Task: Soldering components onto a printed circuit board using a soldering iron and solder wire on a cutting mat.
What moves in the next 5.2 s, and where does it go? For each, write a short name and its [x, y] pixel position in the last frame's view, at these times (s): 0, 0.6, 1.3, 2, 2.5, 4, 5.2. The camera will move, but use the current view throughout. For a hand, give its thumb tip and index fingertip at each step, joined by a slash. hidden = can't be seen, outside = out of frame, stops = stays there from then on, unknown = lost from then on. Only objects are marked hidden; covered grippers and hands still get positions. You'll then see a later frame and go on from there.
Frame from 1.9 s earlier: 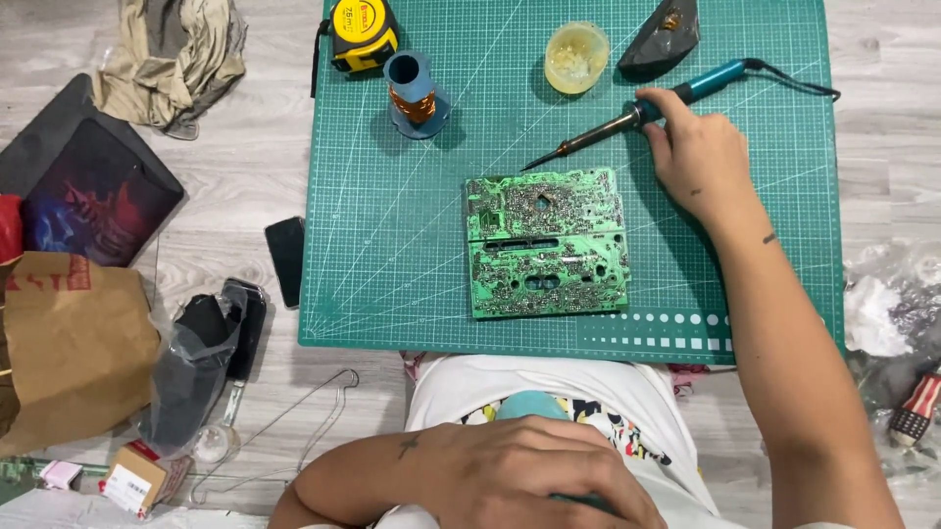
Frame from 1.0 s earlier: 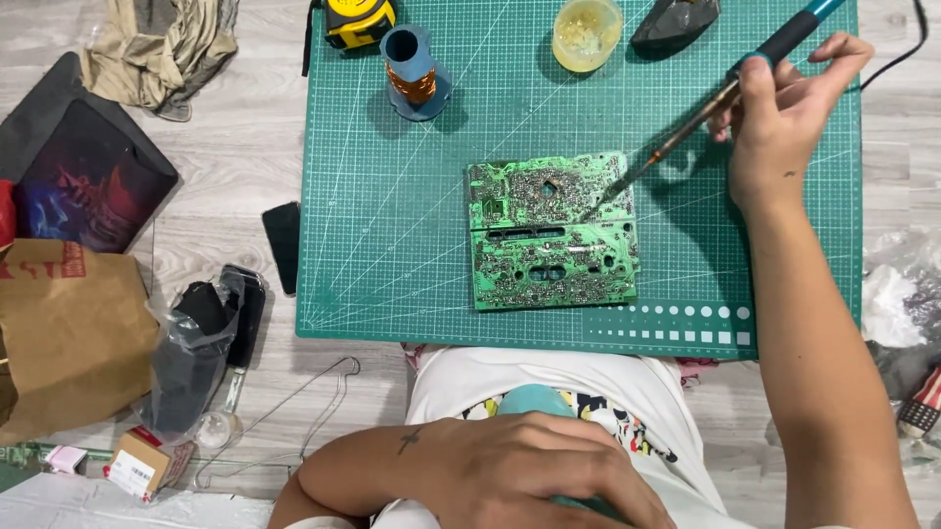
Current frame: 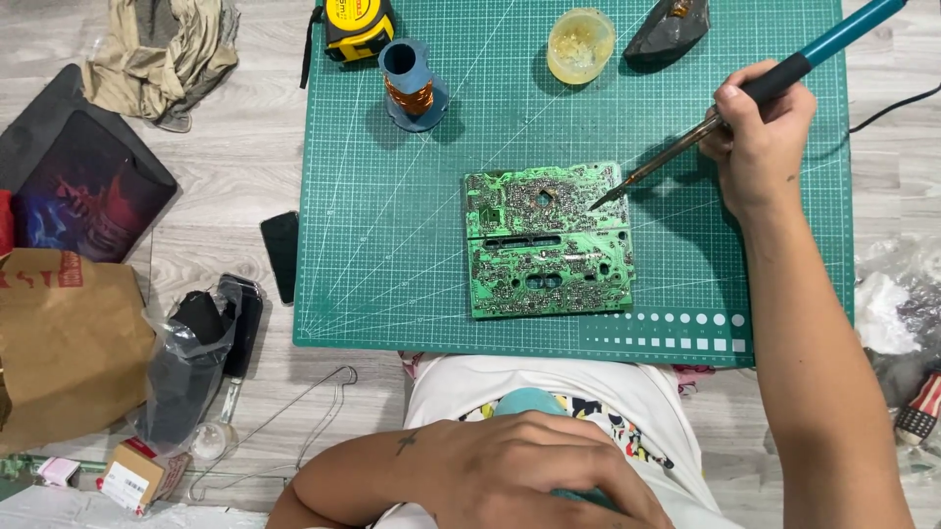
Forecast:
teal-handled soldering iron: [729, 112] [724, 112] [728, 112] [716, 119] [719, 109] [706, 85] [690, 97]
turquoise tumbler: [553, 445] [537, 462] outside [101, 259] [97, 262] [75, 259] [75, 259]
left hand: outside outside/[617, 528] outside [110, 247]/[17, 274] [102, 270]/outside [519, 109]/[518, 117] [515, 142]/[509, 144]
right hand: [722, 89]/[727, 90] [720, 91]/[726, 88] [728, 94]/[720, 86] [692, 121]/[684, 110] [708, 86]/[686, 111] [681, 64]/[681, 72] [668, 81]/[664, 89]

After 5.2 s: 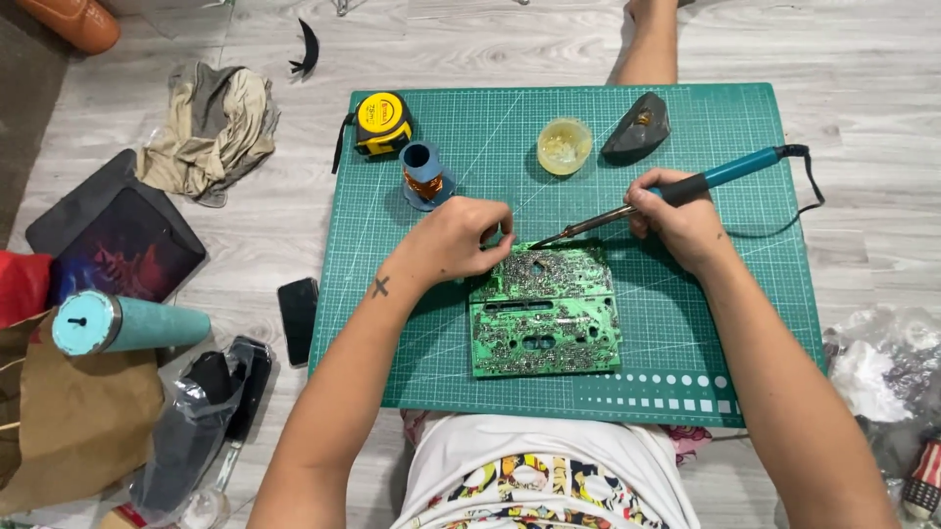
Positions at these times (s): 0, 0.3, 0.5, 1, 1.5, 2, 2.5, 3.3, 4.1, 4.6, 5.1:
left hand: [508, 233]/[503, 235] [506, 242]/[502, 239] [504, 244]/[502, 241] [509, 244]/[505, 241] [514, 248]/[506, 245] [513, 245]/[507, 243] [517, 257]/[512, 255] [512, 262]/[507, 258] [510, 264]/[505, 260] [510, 261]/[508, 259] [517, 262]/[516, 259]

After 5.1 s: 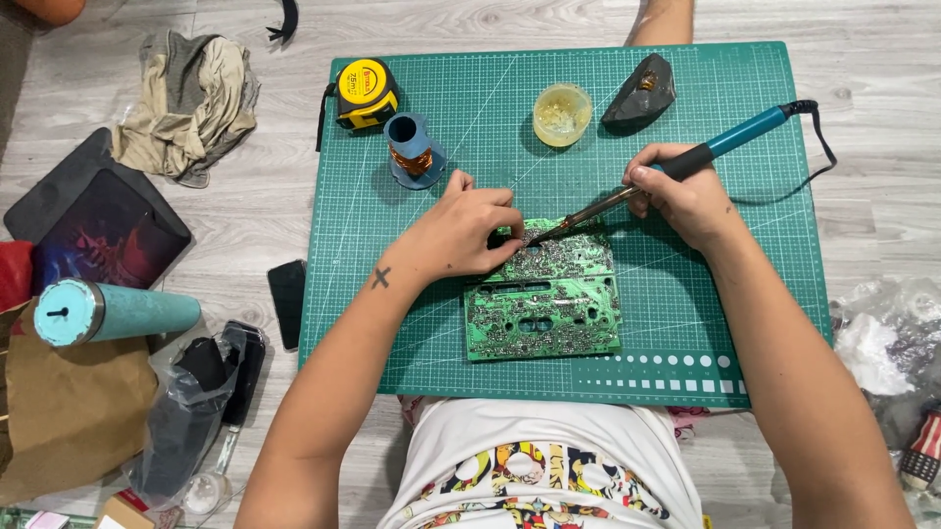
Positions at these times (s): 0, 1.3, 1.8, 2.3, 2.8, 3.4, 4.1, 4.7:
teal-handled soldering iron: [656, 175] [601, 179] stops
left hand: [510, 242]/[509, 239] [521, 245]/[523, 238] [531, 255]/[532, 248] [532, 258]/[535, 248] [512, 242]/[507, 234] [510, 210]/[511, 208] [542, 236]/[542, 230] [532, 222]/[530, 224]
right hand: [631, 169]/[624, 173] [559, 267]/[558, 206] [562, 245]/[562, 209] [563, 242]/[565, 215] [560, 242]/[565, 216] [563, 237]/[568, 220] [554, 234]/[555, 234] [548, 250]/[546, 251]

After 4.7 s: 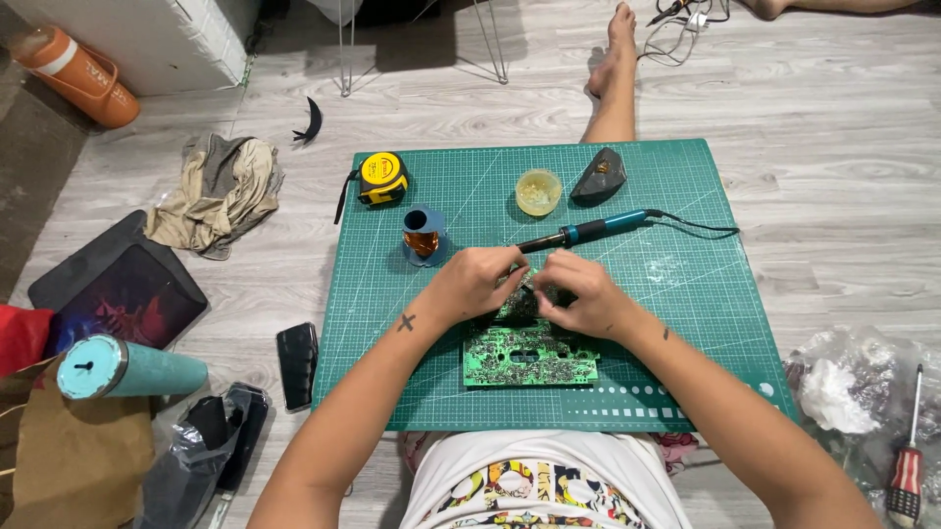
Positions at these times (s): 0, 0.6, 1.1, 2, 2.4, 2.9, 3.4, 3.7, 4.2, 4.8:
teal-handled soldering iron: [572, 235] [572, 235] [572, 235] [572, 235] [572, 235] [577, 234] [612, 199] [642, 208] [682, 214] [634, 223]
right hand: [534, 291]/[533, 291] [543, 268]/[545, 252] [545, 265]/[538, 265] [549, 268]/[541, 265] [551, 267]/[545, 263] [592, 242]/[589, 220] [626, 197]/[629, 182] [666, 178]/[683, 169] [711, 171]/[663, 177] [624, 211]/[612, 207]

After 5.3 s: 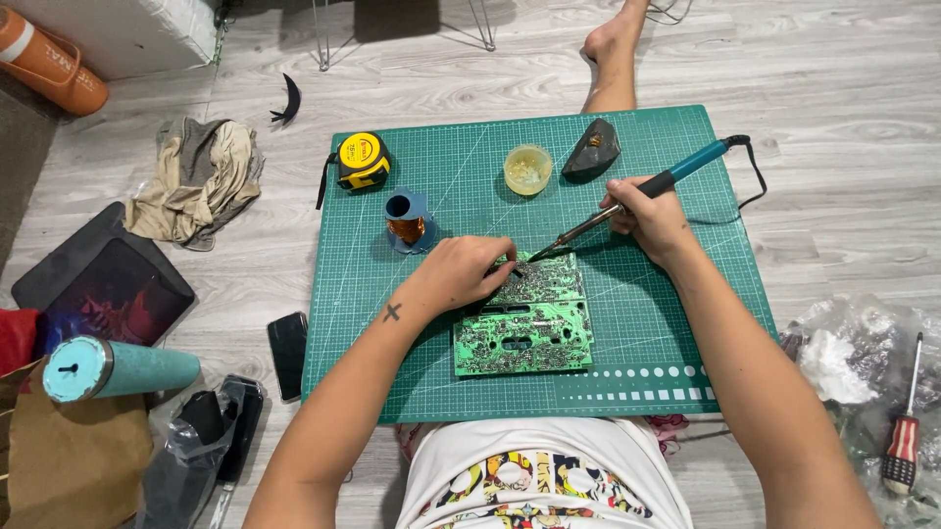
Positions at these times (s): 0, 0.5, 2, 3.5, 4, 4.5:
teal-handled soldering iron: [629, 200] [628, 201] [626, 199] [592, 210] stops
blue spool of copper wire: [406, 222] [406, 222] [406, 222] [403, 225] [393, 203] [400, 179]
green circuit board: [520, 312] [520, 312] [520, 312] [520, 312] [527, 329] [530, 325]
left hand: [508, 264]/[506, 261] [515, 265]/[516, 262] [509, 261]/[508, 256] [389, 250]/[392, 195] [410, 226]/[398, 200] [420, 200]/[397, 168]
right hand: [610, 183]/[606, 205] [609, 182]/[605, 207] [607, 178]/[605, 196] [448, 264]/[450, 250] [427, 241]/[425, 250] [455, 229]/[443, 230]

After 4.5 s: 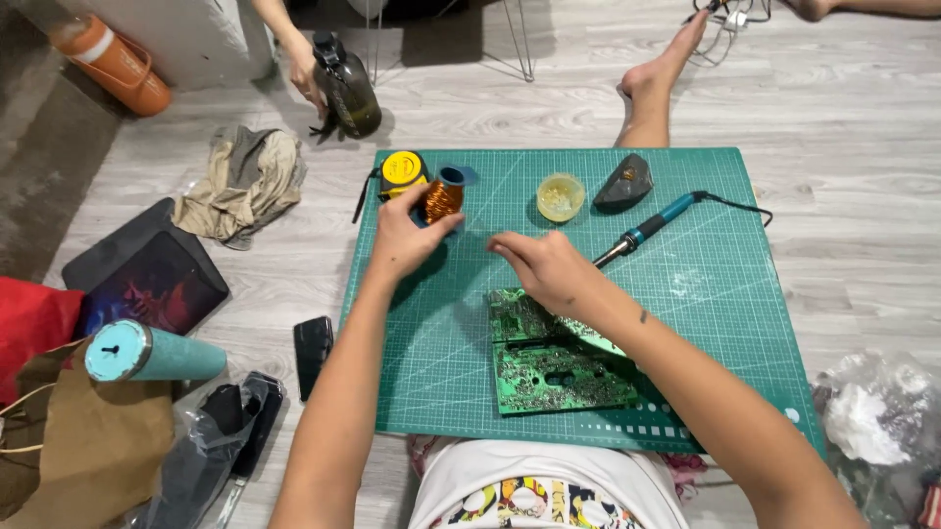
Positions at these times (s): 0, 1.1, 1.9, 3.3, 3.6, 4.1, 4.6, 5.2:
blue spool of copper wire: [444, 197] [538, 291] [534, 240] [522, 226] [544, 274] [551, 282] [572, 306] [553, 282]
left hand: [462, 218]/[442, 187] [542, 304]/[541, 273] [545, 253]/[531, 214] [539, 241]/[522, 205] [549, 289]/[555, 248] [556, 303]/[562, 261] [575, 327]/[580, 285] [558, 301]/[552, 263]
right hand: [498, 247]/[485, 247] [569, 256]/[578, 263] [564, 255]/[559, 252] [576, 251]/[568, 247] [601, 230]/[592, 225] [601, 222]/[589, 215] [624, 186]/[613, 189] [618, 297]/[612, 301]

